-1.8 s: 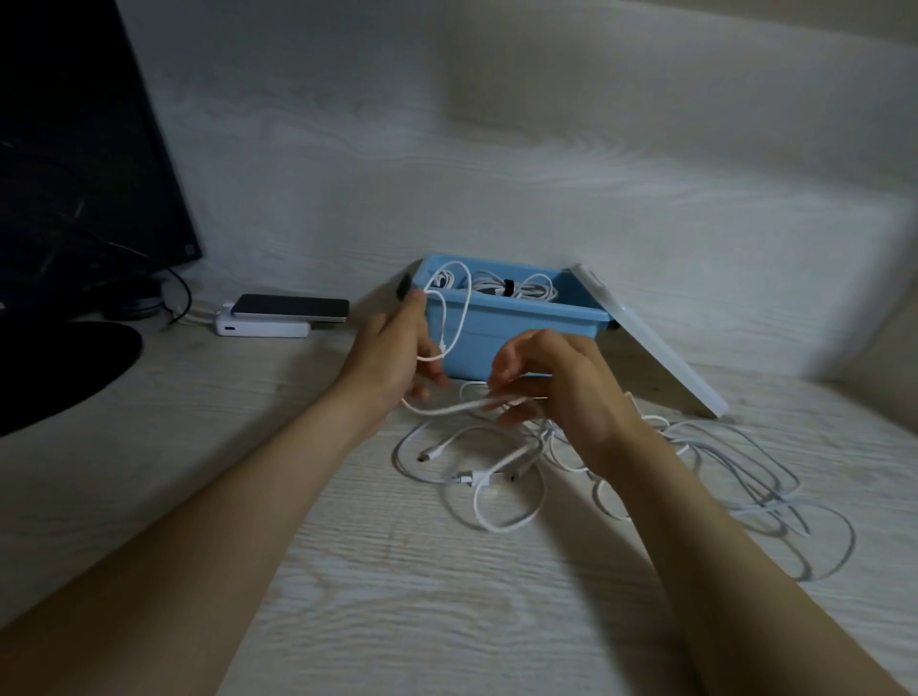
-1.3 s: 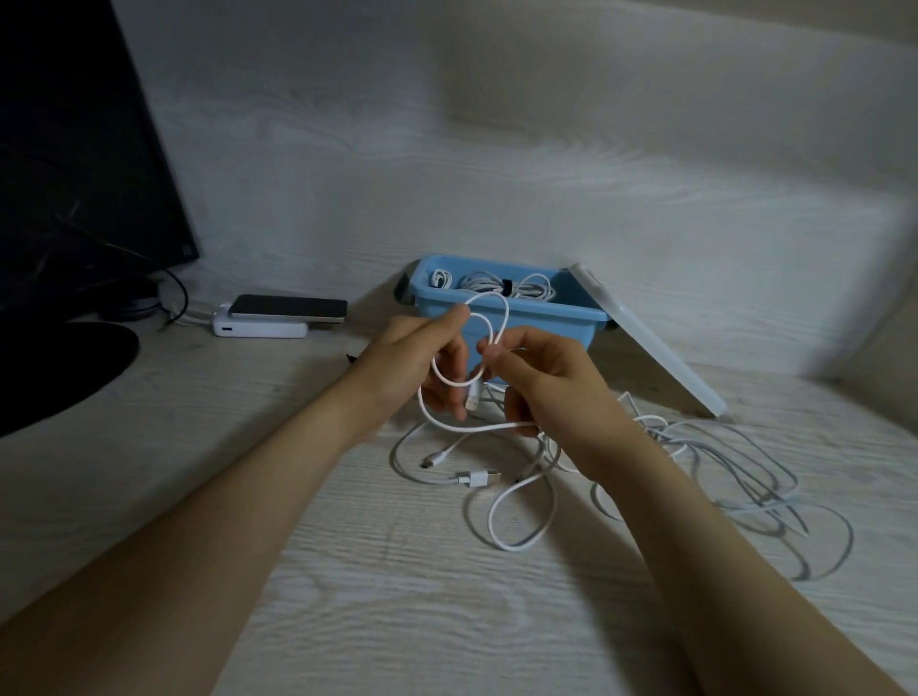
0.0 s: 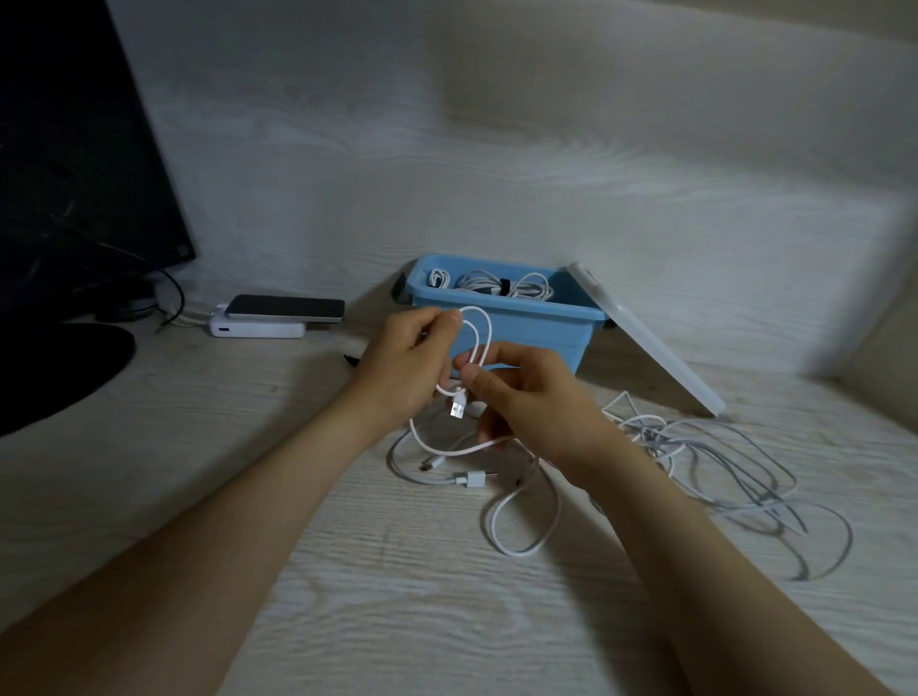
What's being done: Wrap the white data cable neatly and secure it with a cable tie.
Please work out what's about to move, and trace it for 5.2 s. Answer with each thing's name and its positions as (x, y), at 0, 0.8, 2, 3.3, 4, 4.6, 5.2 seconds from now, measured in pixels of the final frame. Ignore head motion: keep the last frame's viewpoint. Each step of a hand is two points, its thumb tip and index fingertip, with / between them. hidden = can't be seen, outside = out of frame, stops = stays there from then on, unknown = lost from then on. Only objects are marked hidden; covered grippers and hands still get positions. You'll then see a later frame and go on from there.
white data cable: (463, 362) (470, 340) (481, 387) (431, 375) (410, 394) (460, 353) (463, 362)
left hand: (454, 311)/(442, 357) (431, 323)/(460, 329) (445, 385)/(509, 335) (375, 287)/(404, 318) (385, 263)/(389, 294) (522, 391)/(518, 371) (500, 410)/(503, 393)
right hand: (468, 367)/(461, 370) (499, 349)/(493, 335) (493, 368)/(480, 383) (461, 413)/(461, 395) (436, 464)/(433, 446) (516, 311)/(503, 292) (520, 344)/(509, 312)

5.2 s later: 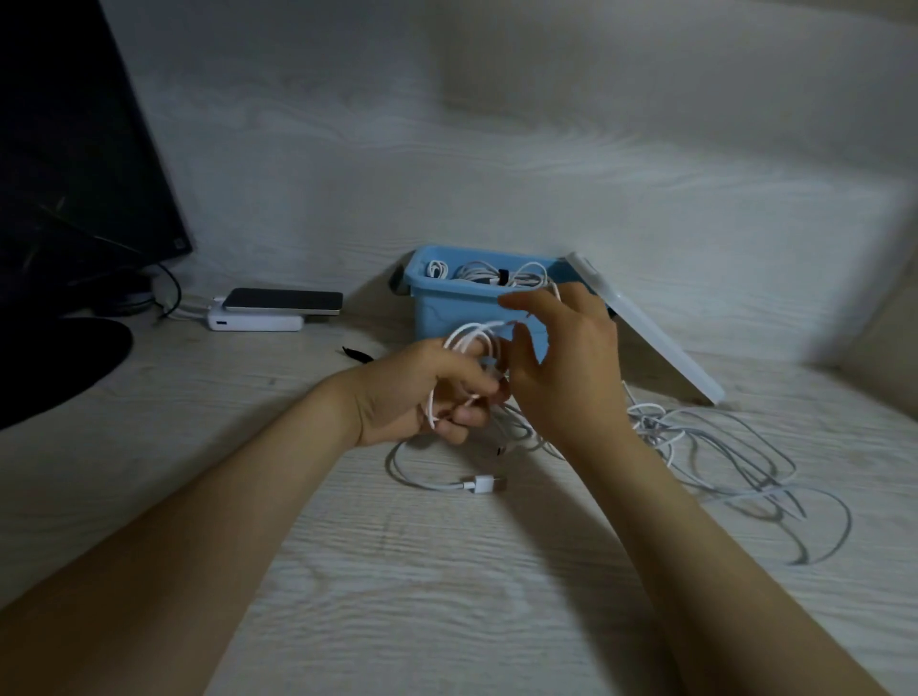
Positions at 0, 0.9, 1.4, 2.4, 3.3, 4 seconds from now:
white data cable: (462, 352) (433, 340) (410, 337) (393, 340) (407, 334) (396, 354)
left hand: (499, 399)/(502, 381) (462, 289)/(481, 314) (444, 297)/(451, 303) (360, 291)/(373, 304) (398, 278)/(410, 288) (369, 301)/(368, 314)
right hand: (519, 333)/(507, 301) (535, 317)/(516, 309) (494, 317)/(494, 312) (537, 297)/(493, 264) (459, 387)/(460, 404) (500, 346)/(492, 325)

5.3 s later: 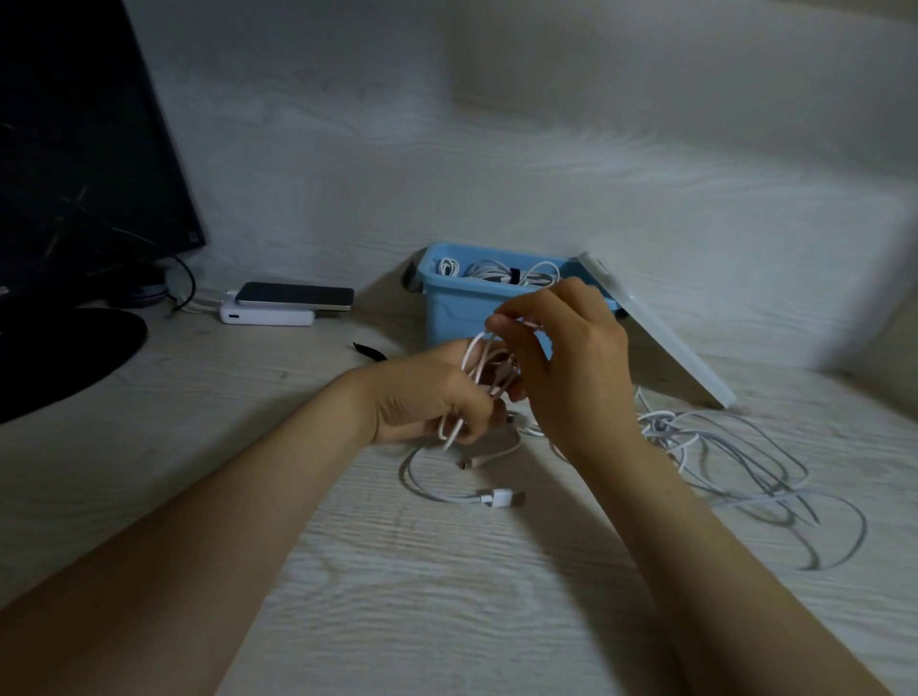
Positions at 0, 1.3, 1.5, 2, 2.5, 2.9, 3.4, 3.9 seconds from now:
white data cable: (478, 373) (435, 295) (452, 305) (476, 323) (489, 336) (444, 323) (406, 329) (395, 337)
left hand: (491, 431)/(529, 394) (438, 296)/(441, 313) (453, 326)/(440, 332) (484, 326)/(470, 341) (497, 291)/(520, 339) (478, 299)/(489, 310) (394, 281)/(408, 294) (365, 250)/(376, 279)
right hand: (505, 311)/(510, 313) (557, 312)/(574, 301) (574, 308)/(581, 314) (604, 353)/(588, 312) (549, 308)/(548, 285) (504, 352)/(470, 306) (507, 388)/(473, 393) (462, 373)/(455, 374)

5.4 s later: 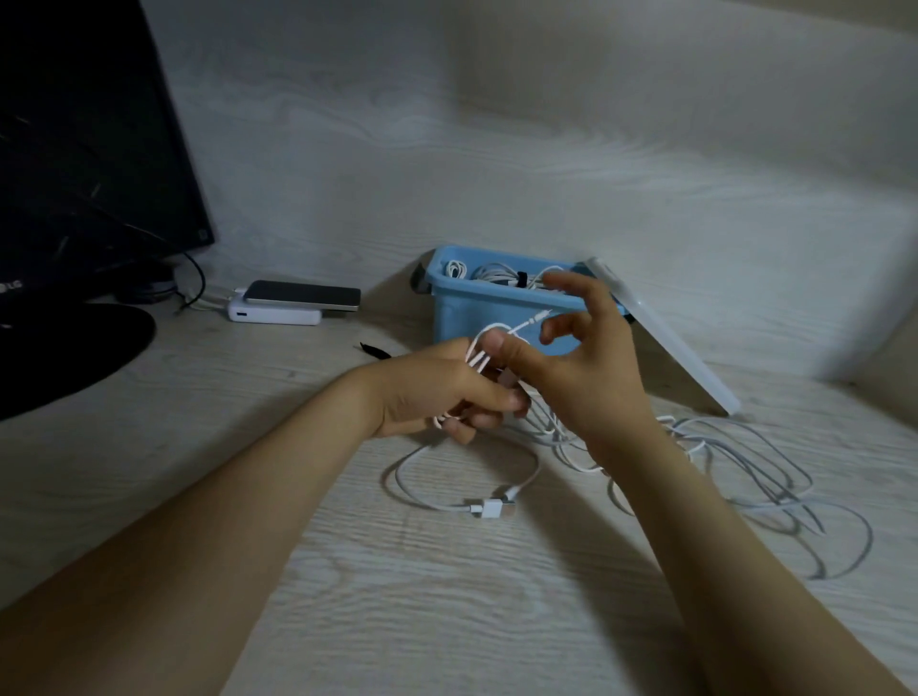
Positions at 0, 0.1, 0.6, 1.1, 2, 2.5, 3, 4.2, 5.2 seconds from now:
white data cable: (473, 366) (475, 375) (477, 381) (487, 384) (423, 328) (419, 361) (432, 328) (450, 318) (456, 316)
black cable tie: (374, 350) (374, 350) (374, 350) (374, 350) (400, 336) (411, 329) hidden (510, 316) (500, 317)
left hand: (521, 408)/(520, 389) (518, 392)/(527, 391) (516, 431)/(522, 411) (498, 429)/(514, 315) (406, 354)/(411, 343) (396, 371)/(401, 371) (447, 352)/(441, 354) (501, 343)/(493, 328) (499, 335)/(494, 330)
right hand: (495, 337)/(537, 290) (497, 333)/(511, 303) (496, 345)/(498, 345) (509, 367)/(531, 404) (503, 368)/(501, 341) (502, 384)/(483, 368) (507, 378)/(491, 373) (496, 354)/(497, 363) (500, 353)/(500, 375)

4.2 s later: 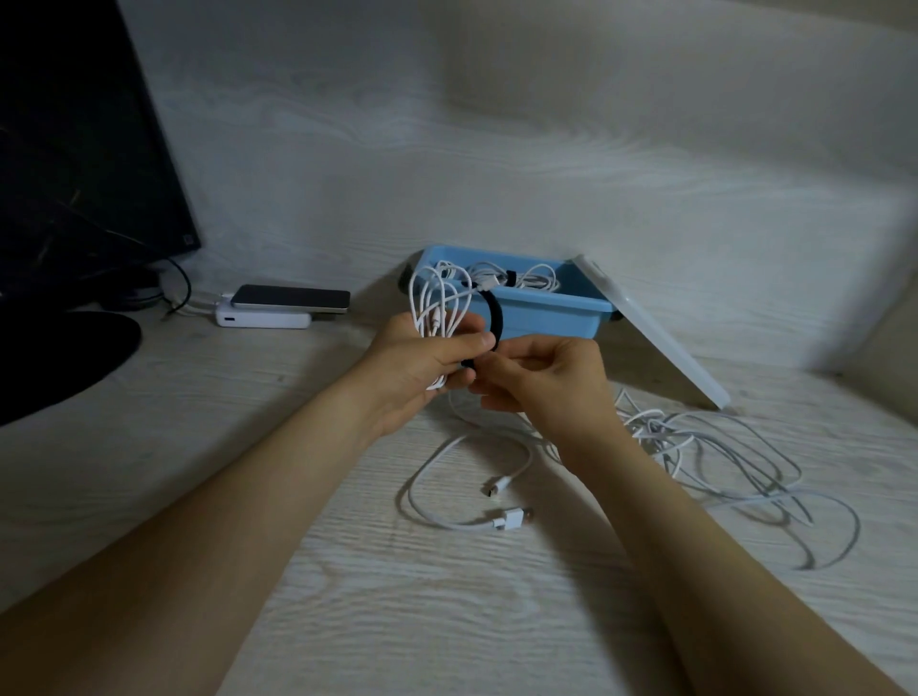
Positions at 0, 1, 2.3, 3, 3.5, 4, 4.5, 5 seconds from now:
white data cable: (438, 319) (444, 316) (473, 312) (514, 358) (506, 375) (482, 321) (510, 323) (509, 308)
black cable tie: (493, 316) (484, 317) (545, 312) (543, 309) (567, 308) (481, 312) (501, 349) (492, 328)
left hand: (490, 343)/(481, 327) (487, 334)/(482, 330) (485, 326)/(467, 351) (496, 391)/(513, 401) (513, 348)/(530, 374) (461, 337)/(478, 341) (473, 330)/(481, 341) (476, 302)/(483, 328)
right hand: (484, 354)/(486, 362) (488, 353)/(489, 374) (540, 335)/(529, 329) (508, 317)/(530, 350) (537, 311)/(547, 348) (495, 331)/(486, 349) (493, 335)/(491, 361) (510, 345)/(495, 354)

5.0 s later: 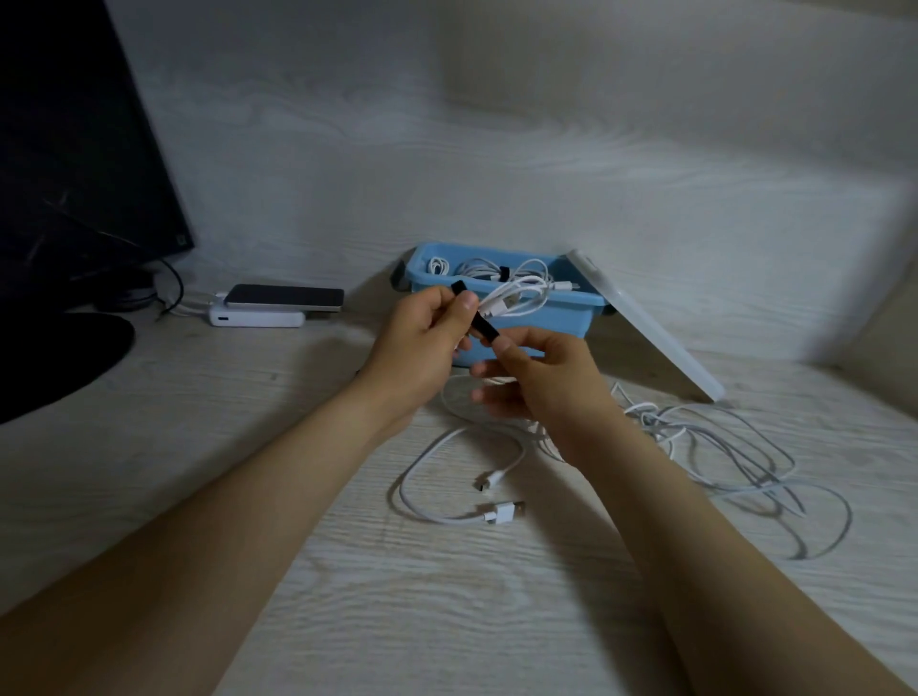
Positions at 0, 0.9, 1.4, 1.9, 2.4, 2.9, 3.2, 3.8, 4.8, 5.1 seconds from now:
white data cable: (499, 303) (504, 369) (493, 371) (492, 367) (496, 372) (484, 350) (477, 346) (504, 306) (506, 303) (509, 294)
black cable tie: (480, 323) (496, 347) (503, 348) (514, 337) (516, 346) (488, 343) (484, 337) (488, 320) (505, 302) (502, 296)
left hand: (466, 297)/(473, 323) (494, 366)/(500, 356) (492, 361)/(498, 367) (498, 361)/(504, 352) (495, 373)/(508, 361) (484, 339)/(471, 340) (470, 335)/(467, 367) (472, 319)/(473, 343) (477, 296)/(503, 347) (483, 296)/(472, 353)
right hand: (501, 340)/(487, 349) (513, 343)/(496, 339) (509, 333)/(510, 331) (525, 321)/(525, 323) (532, 321)/(533, 324) (502, 322)/(503, 324) (490, 335)/(489, 329) (486, 332)/(507, 331) (507, 315)/(491, 323) (511, 309)/(484, 296)

